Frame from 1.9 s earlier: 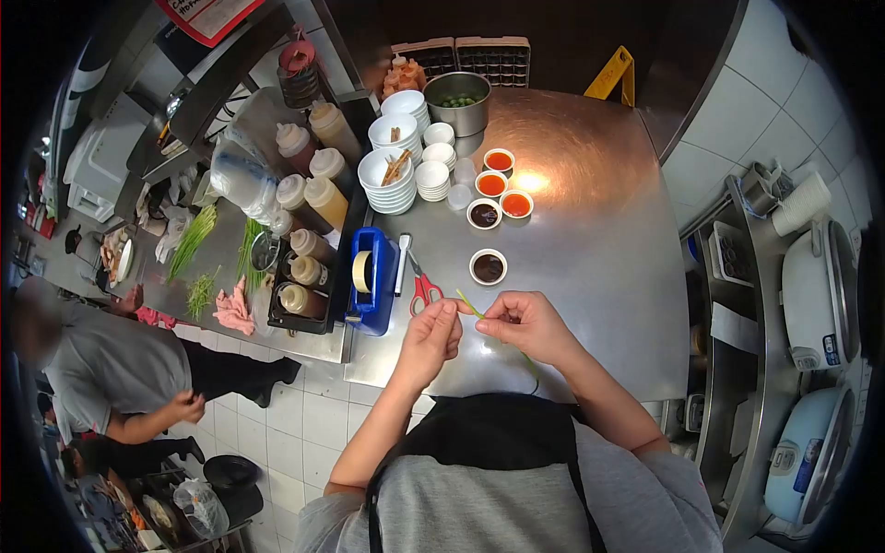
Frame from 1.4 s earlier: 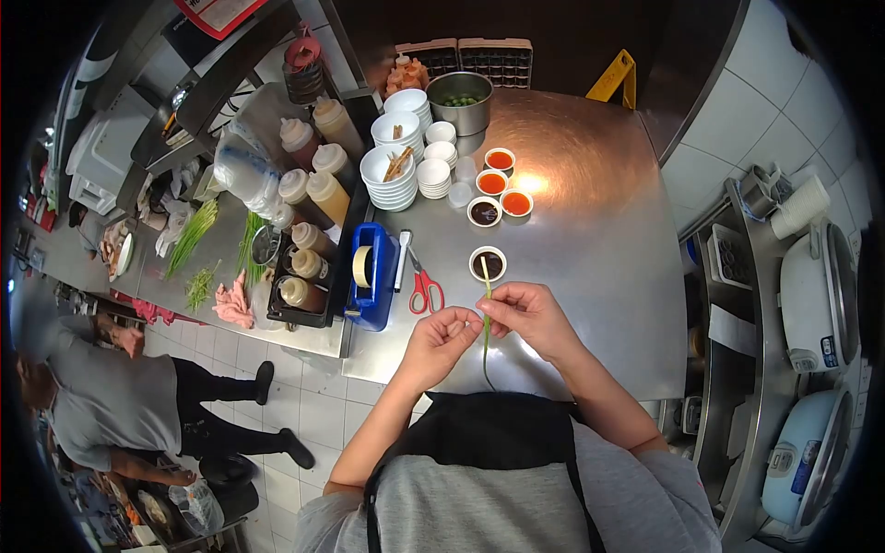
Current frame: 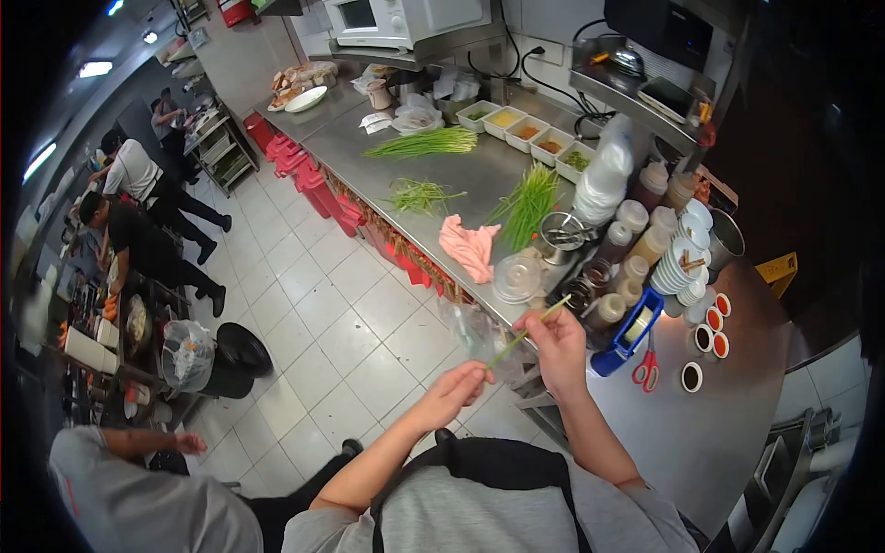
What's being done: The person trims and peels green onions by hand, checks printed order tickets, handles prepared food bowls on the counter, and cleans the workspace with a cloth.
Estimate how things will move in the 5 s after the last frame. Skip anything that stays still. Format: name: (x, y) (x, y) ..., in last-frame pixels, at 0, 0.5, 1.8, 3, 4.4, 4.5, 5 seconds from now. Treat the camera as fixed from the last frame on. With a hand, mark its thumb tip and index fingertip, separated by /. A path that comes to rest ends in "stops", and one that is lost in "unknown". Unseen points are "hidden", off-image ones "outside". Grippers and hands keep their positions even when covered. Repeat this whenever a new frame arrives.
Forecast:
green onion stalk: (526, 333) (447, 254) (448, 162) hidden hidden hidden hidden
left hand: (481, 374)/(493, 383) (395, 270)/(403, 278) (435, 159)/(438, 167) (415, 178)/(421, 167) (479, 204)/(475, 203) (465, 203)/(463, 203) (415, 177)/(423, 171)
right hand: (528, 321)/(532, 323) (436, 232)/(447, 224) (436, 153)/(439, 149) (527, 186)/(540, 170) (485, 182)/(490, 180) (485, 192)/(491, 183) (467, 193)/(475, 181)

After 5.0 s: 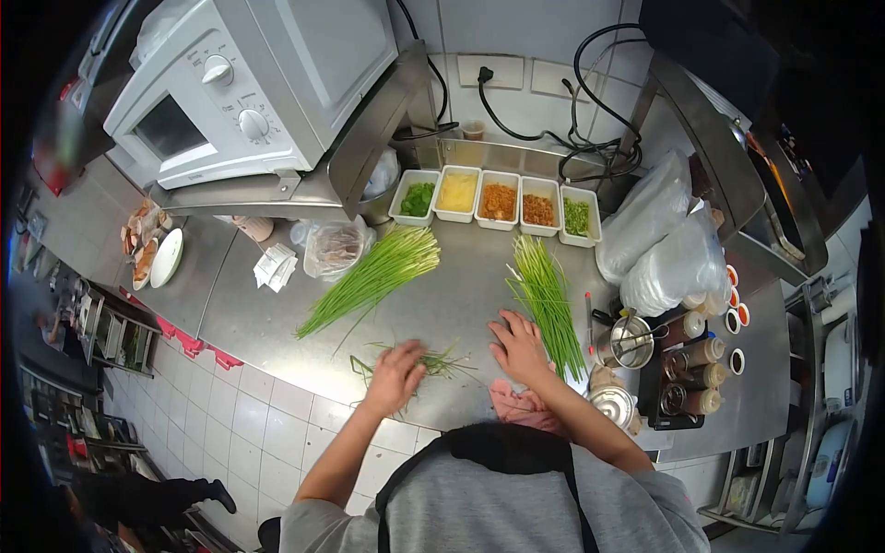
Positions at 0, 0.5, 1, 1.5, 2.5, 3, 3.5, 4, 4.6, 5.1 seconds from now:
printed order ticket: hidden hidden hidden hidden hidden outside (56, 182) (137, 324) (258, 333) (447, 509)
printed order ticket: hidden hidden hidden hidden hidden hidden hidden (104, 280) (209, 291) (310, 449)
left hand: (422, 369)/(422, 351) (392, 273)/(382, 259) (409, 267)/(410, 252) (462, 275)/(464, 244) unknown
right hand: (495, 347)/(495, 325) (497, 348)/(496, 329) (508, 364)/(495, 345) unknown

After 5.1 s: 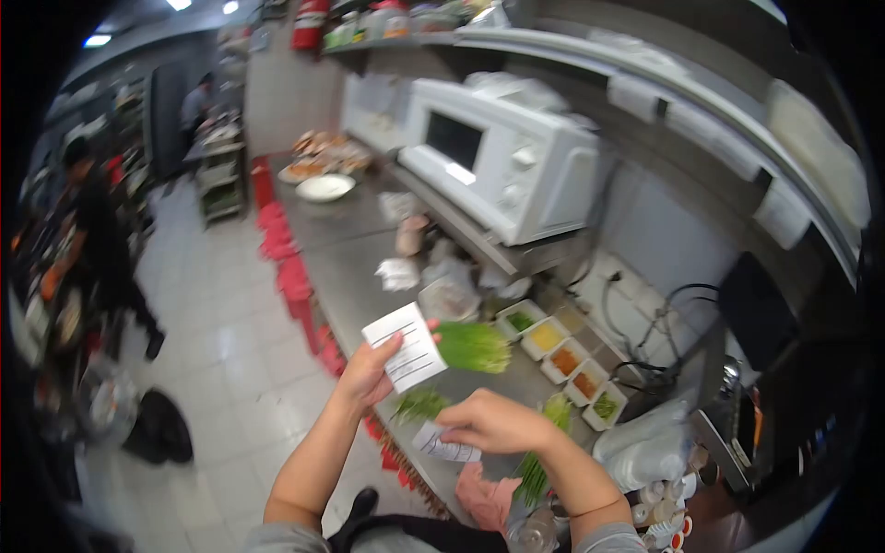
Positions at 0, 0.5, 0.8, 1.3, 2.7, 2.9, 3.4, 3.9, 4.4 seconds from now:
printed order ticket: (447, 442) (254, 411) (135, 405) (155, 394) (128, 402) (125, 403) (164, 410) (187, 355) (232, 307)
printed order ticket: (405, 346) (226, 412) (162, 432) (113, 445) hidden hidden hidden hidden hidden
left hand: (402, 333)/(420, 315) (236, 393)/(261, 362) (113, 385)/(138, 364) (111, 447)/(112, 430) unknown
right hand: (447, 431)/(440, 419) (255, 401)/(260, 397) (134, 398)/(141, 398) (152, 393)/(159, 391) (121, 393)/(125, 391) (122, 401)/(128, 400) (160, 407)/(167, 408) (183, 351)/(190, 353) (230, 304)/(235, 307)

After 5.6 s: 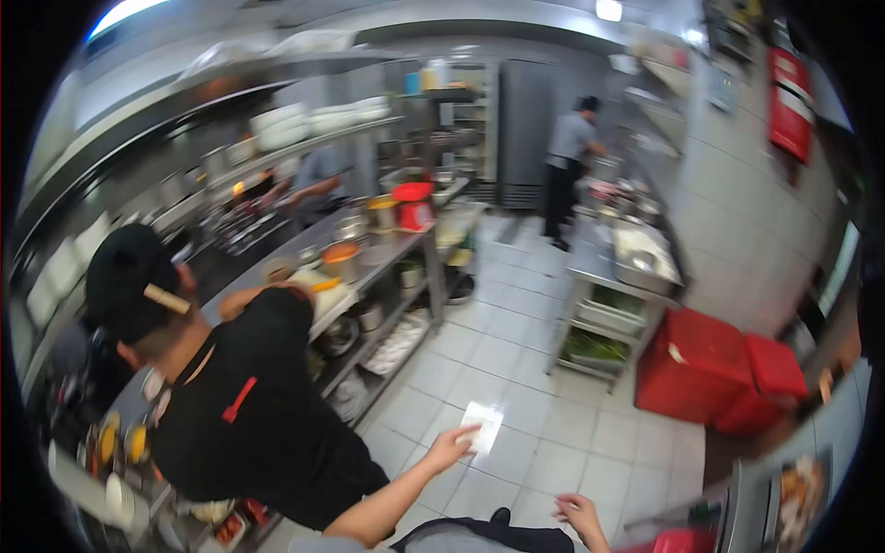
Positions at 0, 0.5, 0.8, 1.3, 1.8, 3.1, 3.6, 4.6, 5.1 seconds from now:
printed order ticket: (481, 427) (318, 215) (227, 211) (211, 219) (206, 203) hidden hidden hidden hidden
left hand: (467, 441)/(477, 426) (317, 235)/(310, 218) (232, 223)/(222, 212) (211, 229)/(207, 219) (210, 208)/(205, 205) (573, 421)/(573, 418) (671, 533)/(675, 536) unknown
right hand: (558, 502)/(557, 499) (531, 382)/(528, 381) (519, 386)/(517, 385) (464, 343)/(464, 345) (474, 348)/(474, 351) outside outside outside unknown

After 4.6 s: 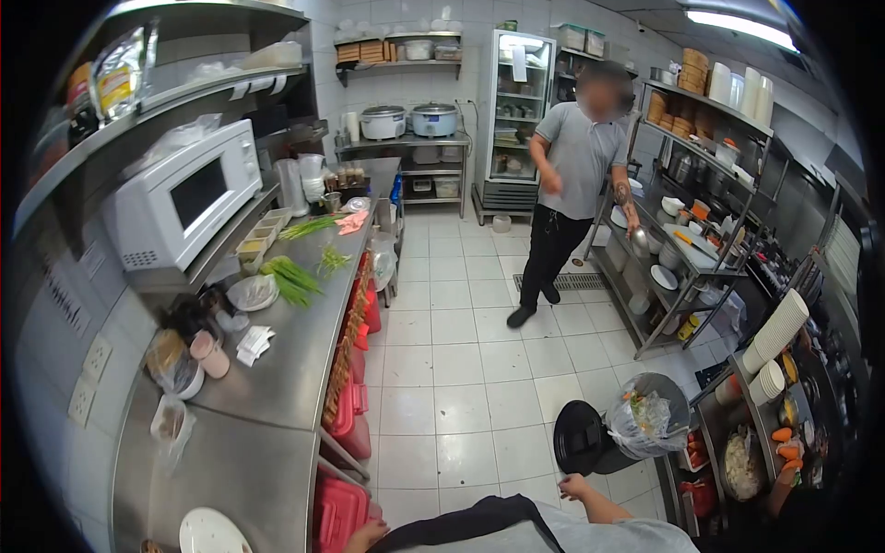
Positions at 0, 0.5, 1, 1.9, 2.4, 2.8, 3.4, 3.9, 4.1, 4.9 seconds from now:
green onion stalk: hidden hidden hidden hidden hidden (291, 257) (309, 214) (329, 205) stops
pink cloth: (353, 221) (353, 221) (353, 221) (353, 221) (348, 217) (349, 210) (355, 210) (334, 206) (330, 203) (351, 215)
pile of green onion trimmings: (332, 259) (332, 259) (332, 259) (329, 225) (329, 202) stops
left hand: (390, 524)/(387, 519) (404, 430)/(399, 428) (349, 260)/(336, 256) (332, 244)/(316, 247) (294, 255)/(287, 255) (290, 253)/(289, 256) (306, 211)/(307, 213) (330, 205)/(332, 206) (331, 200)/(333, 203) (329, 197)/(331, 198)
right hand: (556, 490)/(555, 489) (511, 382)/(512, 384) (450, 323)/(449, 326) (329, 241)/(320, 234) (351, 225)/(348, 225) (344, 204)/(344, 205) (351, 204)/(345, 211) (331, 198)/(325, 202) (327, 193)/(324, 197) (348, 202)/(343, 207)

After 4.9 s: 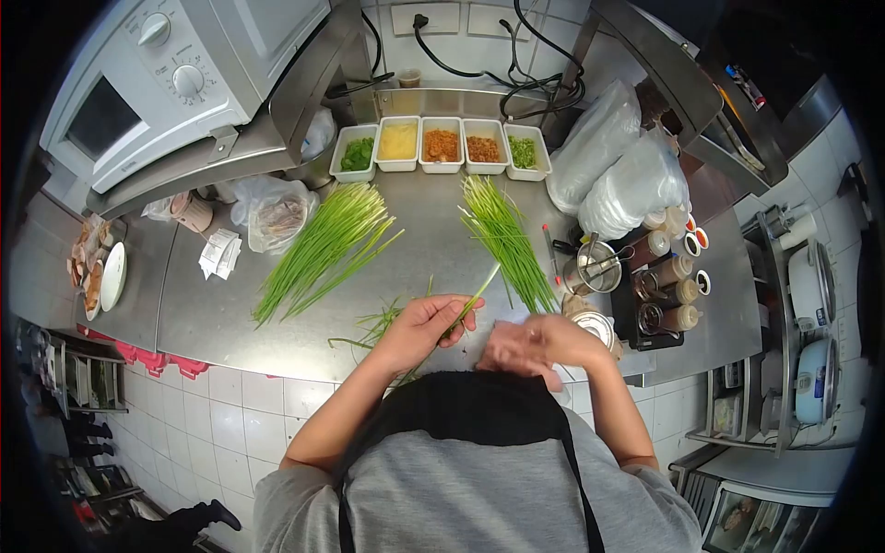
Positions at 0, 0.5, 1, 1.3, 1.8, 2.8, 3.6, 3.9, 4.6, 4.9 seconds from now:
green onion stalk: (456, 321) (462, 311) (458, 315) (447, 309) (420, 311) (388, 322) (386, 320) (381, 319) (387, 311) (390, 318)
thin green onion leaf: hidden hidden hidden hidden hidden hidden (430, 282) (463, 262) hidden hidden
left hand: (460, 305)/(482, 306) (462, 305)/(473, 306) (461, 312)/(465, 307) (453, 308)/(455, 309) (429, 301)/(429, 304) (397, 320)/(397, 324) (396, 321)/(395, 318) (393, 322)/(388, 315) (391, 309)/(393, 314) (396, 313)/(398, 319)
right hand: (519, 350)/(508, 334) (477, 299)/(476, 300) (471, 301)/(472, 309) (484, 286)/(479, 288) (505, 265)/(501, 269) (414, 304)/(407, 298) (460, 251)/(454, 253) (486, 235)/(471, 238) (414, 285)/(409, 278) (432, 248)/(424, 251)

